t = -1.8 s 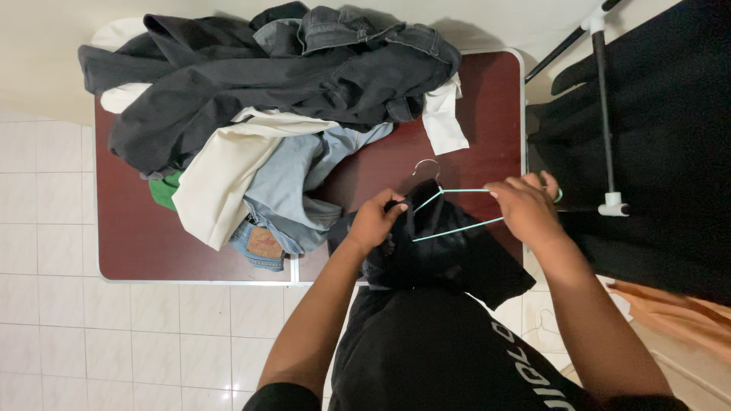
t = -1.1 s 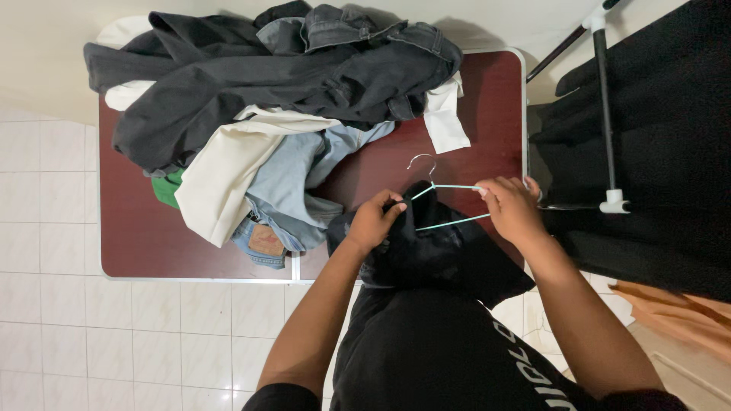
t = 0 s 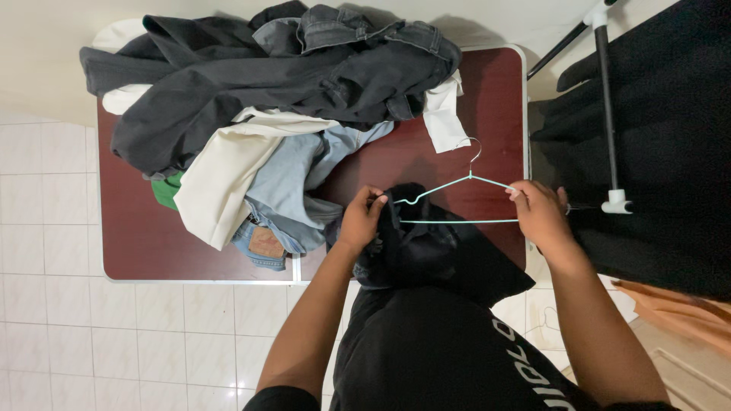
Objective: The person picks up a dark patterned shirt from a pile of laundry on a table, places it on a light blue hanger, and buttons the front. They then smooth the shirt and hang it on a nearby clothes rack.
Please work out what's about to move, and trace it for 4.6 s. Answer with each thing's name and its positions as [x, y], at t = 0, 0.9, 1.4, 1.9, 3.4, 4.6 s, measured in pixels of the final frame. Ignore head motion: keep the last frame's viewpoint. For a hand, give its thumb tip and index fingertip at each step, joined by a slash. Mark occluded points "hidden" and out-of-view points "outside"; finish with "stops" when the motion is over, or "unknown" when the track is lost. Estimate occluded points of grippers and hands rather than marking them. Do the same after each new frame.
light blue hanger: [469, 201] [466, 170] [392, 170] [365, 157] [399, 178] [399, 191]
dark patterned shirt: [440, 249] [427, 245] [417, 243] [409, 243] [417, 249] [423, 254]
left hand: [384, 198]/[380, 196] [367, 203]/[363, 202] [369, 205]/[366, 204] [368, 208]/[365, 208] [365, 210]/[363, 210] [375, 204]/[371, 191]
right hand: [517, 192]/[511, 190] [502, 167]/[497, 166] [430, 166]/[424, 169] [407, 157]/[402, 160] [431, 185]/[426, 188] [433, 197]/[425, 202]

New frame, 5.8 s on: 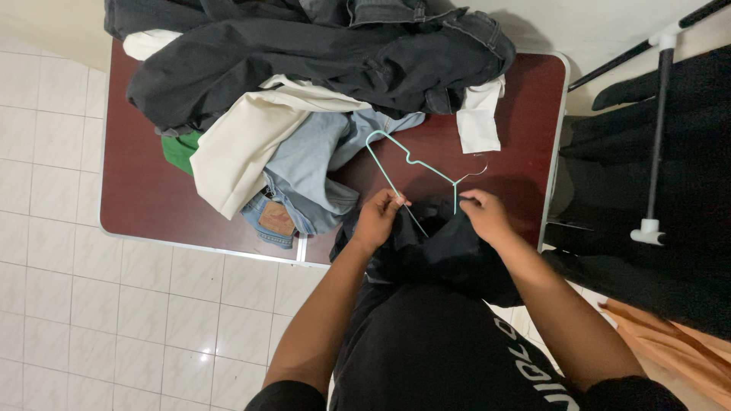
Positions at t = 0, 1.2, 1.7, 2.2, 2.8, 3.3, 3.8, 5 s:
light blue hanger: [425, 190] [434, 201] [438, 199] [438, 192] stops
left hand: [402, 199]/[404, 201] [397, 205]/[392, 198] [397, 197]/[391, 186] [417, 228]/[413, 220] [428, 235]/[423, 232] [428, 237]/[426, 237] stops
right hand: [462, 205]/[461, 197] [467, 202]/[471, 198] [469, 201]/[475, 194] [467, 194]/[474, 184] [438, 243]/[438, 235] stops

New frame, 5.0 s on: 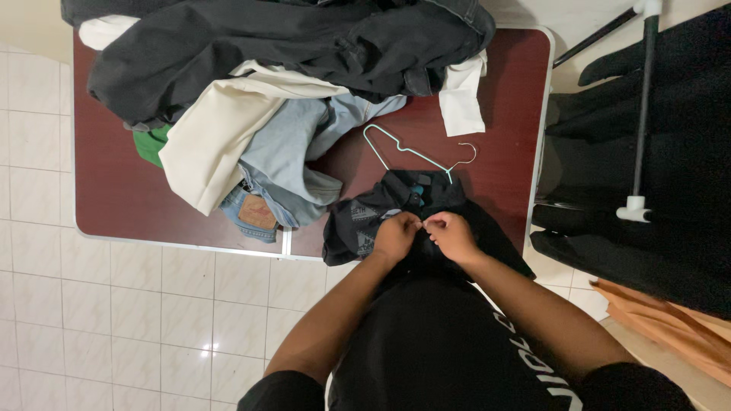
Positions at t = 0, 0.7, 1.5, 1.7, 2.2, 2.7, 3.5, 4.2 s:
left hand: [418, 224]/[416, 223] [417, 224]/[417, 222] [417, 223]/[414, 223] [414, 225]/[412, 222] [413, 226]/[414, 222] [414, 230]/[416, 225] [414, 242]/[410, 238] [420, 247]/[420, 245]

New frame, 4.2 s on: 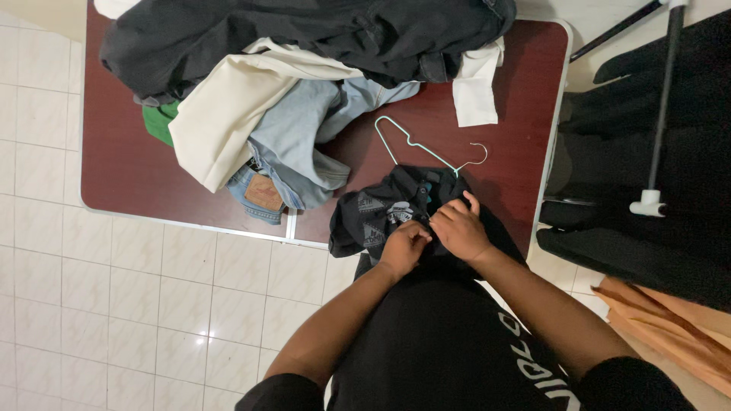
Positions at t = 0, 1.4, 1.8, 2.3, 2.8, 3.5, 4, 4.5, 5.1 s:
light blue hanger: [429, 169] [429, 169] [429, 169] [434, 168] [444, 176] [449, 194] [448, 202] stops
left hand: [426, 238]/[427, 237] [405, 207]/[396, 199] [408, 200]/[390, 189] [397, 188]/[383, 184] [387, 184]/[379, 184] [378, 177]/[376, 180] [369, 174]/[368, 177] [372, 171]/[368, 174] [377, 173]/[369, 174]
right hand: [431, 224]/[435, 222] [450, 216]/[450, 213] [446, 187]/[456, 173] [453, 185]/[462, 163] [474, 187]/[469, 171] [477, 196]/[464, 184] [475, 204]/[459, 192] [476, 212]/[461, 197] [476, 210]/[457, 198]

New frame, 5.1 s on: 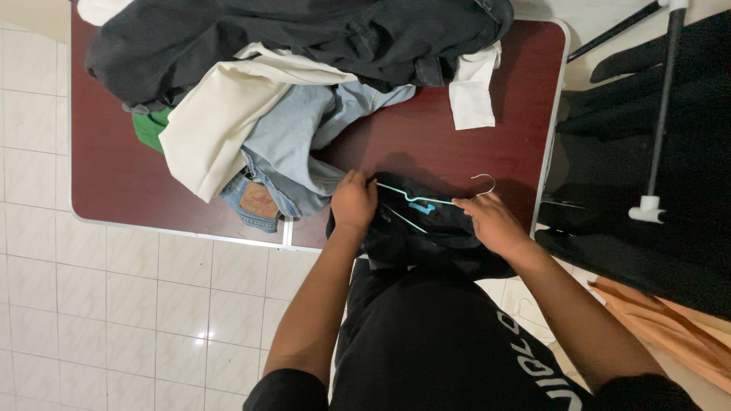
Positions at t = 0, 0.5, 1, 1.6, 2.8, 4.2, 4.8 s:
light blue hanger: [444, 212] [446, 214] [450, 213] [456, 213] [449, 196] [445, 190] [449, 196]
dark patterned shirt: [418, 235] [419, 233] [421, 232] [426, 232] [426, 225] [427, 224] [433, 230]
left hand: [373, 179]/[364, 180] [381, 177]/[373, 177] [382, 178]/[374, 181] [392, 181]/[385, 179] [393, 182]/[379, 169] [384, 190]/[387, 168] [385, 199]/[389, 185]
right hand: [474, 215]/[454, 202] [475, 217]/[455, 205] [481, 218]/[461, 205] [472, 209]/[469, 202] [455, 185]/[450, 181] [473, 199]/[484, 189] [479, 201]/[484, 177]

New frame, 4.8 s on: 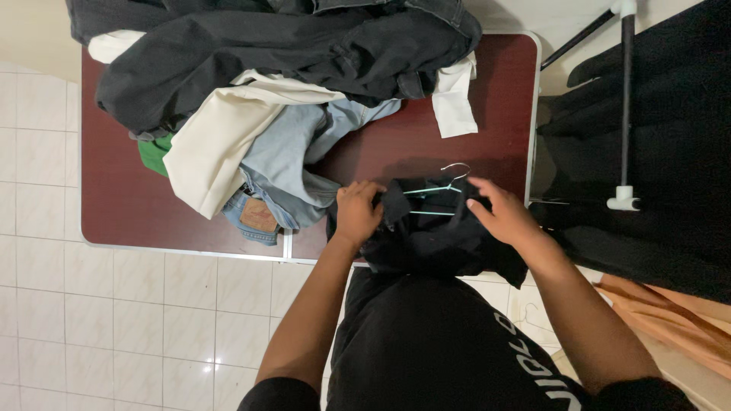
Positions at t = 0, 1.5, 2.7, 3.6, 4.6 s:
light blue hanger: [440, 200] [427, 336] [451, 359] [464, 367] [479, 360]
dark patterned shirt: [427, 233] [410, 340] [448, 365] [452, 374] [454, 357]
left hand: [380, 205]/[382, 192] [351, 328]/[346, 314] [396, 356]/[392, 345] [396, 381]/[392, 368] [347, 317]/[348, 316]
right hand: [470, 203]/[473, 180] [474, 346]/[472, 335] [497, 371]/[495, 352] [505, 372]/[502, 358] [526, 380]/[525, 367]

